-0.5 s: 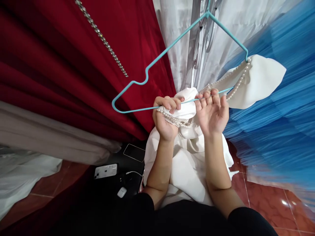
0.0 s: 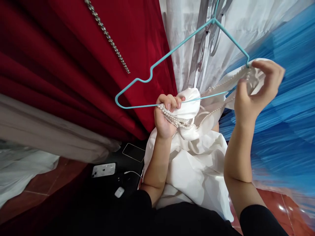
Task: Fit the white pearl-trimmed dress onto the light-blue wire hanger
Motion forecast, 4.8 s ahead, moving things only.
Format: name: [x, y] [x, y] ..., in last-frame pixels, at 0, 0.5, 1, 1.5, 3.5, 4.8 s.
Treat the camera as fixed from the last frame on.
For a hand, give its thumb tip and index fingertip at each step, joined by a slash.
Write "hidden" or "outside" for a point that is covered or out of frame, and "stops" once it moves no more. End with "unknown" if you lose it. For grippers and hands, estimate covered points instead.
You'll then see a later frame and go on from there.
white pearl-trimmed dress: [192, 141] [193, 141] [190, 144] [184, 145] [192, 139] [187, 141]
light-blue wire hanger: [202, 66] [208, 67] [211, 64] [212, 62] [201, 64] [204, 63]
left hand: [164, 99]/[165, 109] [163, 97]/[165, 108] [164, 97]/[166, 105] [119, 94]/[115, 88] [161, 94]/[164, 102] [168, 93]/[170, 101]

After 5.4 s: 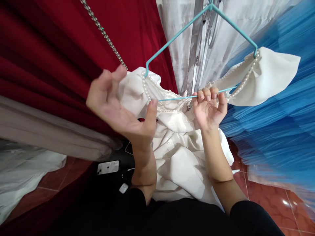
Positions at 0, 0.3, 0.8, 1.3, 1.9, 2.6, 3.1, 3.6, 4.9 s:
white pearl-trimmed dress: [181, 139] [183, 136] [183, 139] [187, 139] [190, 140] [189, 144] [178, 142] [187, 143] [188, 140]
light-blue wire hanger: [204, 58] [206, 55] [203, 55] [196, 53] [199, 54] [212, 53] [210, 54] [210, 53] [196, 53]
left hand: [163, 100]/[121, 75] [115, 55]/[110, 57] [159, 97]/[157, 91] [152, 88]/[157, 88] [157, 88]/[162, 90] [162, 99]/[163, 95] [107, 78]/[104, 71] [159, 82]/[167, 89] [160, 89]/[165, 100]
right hand: [223, 90]/[212, 101] [225, 87]/[211, 101] [215, 89]/[208, 100] [235, 88]/[243, 87] [279, 88]/[279, 84] [231, 94]/[229, 89] [225, 96]/[221, 96] [224, 95]/[219, 96] [209, 101]/[206, 101]

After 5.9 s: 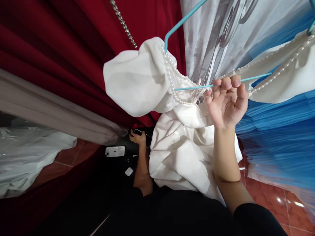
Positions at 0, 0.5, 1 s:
left hand: [140, 130]/[134, 130] [147, 141]/[132, 134] [143, 132]/[142, 131]

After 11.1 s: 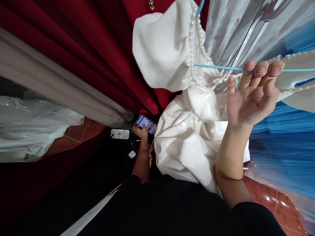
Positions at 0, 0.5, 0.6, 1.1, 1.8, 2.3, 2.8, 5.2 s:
white pearl-trimmed dress: [194, 120] [194, 119] [194, 119] [194, 120] [195, 120] [196, 120] [199, 124] [221, 134]
light-blue wire hanger: [261, 24] [261, 24] [261, 25] [261, 25] [262, 25] [264, 19] [278, 11] outside
right hand: [267, 77]/[272, 78] [267, 78]/[273, 79] [273, 78]/[273, 77] [265, 78]/[273, 78] [274, 76]/[273, 77] [273, 75]/[272, 75] [270, 74]/[273, 78] outside

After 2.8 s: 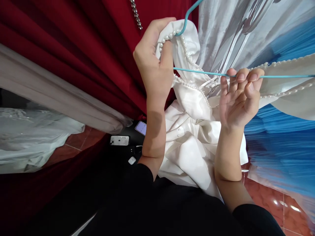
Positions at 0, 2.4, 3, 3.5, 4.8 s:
white pearl-trimmed dress: [192, 128] [213, 136] [201, 137] [204, 138] [220, 131]
light-blue wire hanger: [251, 28] [262, 15] [274, 7] [289, 2] [260, 5]
left hand: [172, 28]/[181, 26] [194, 63]/[195, 71] [153, 79]/[151, 71] unknown
right hand: [253, 79]/[255, 83] [302, 104]/outside [244, 82]/[237, 77] [242, 84]/[236, 78] outside

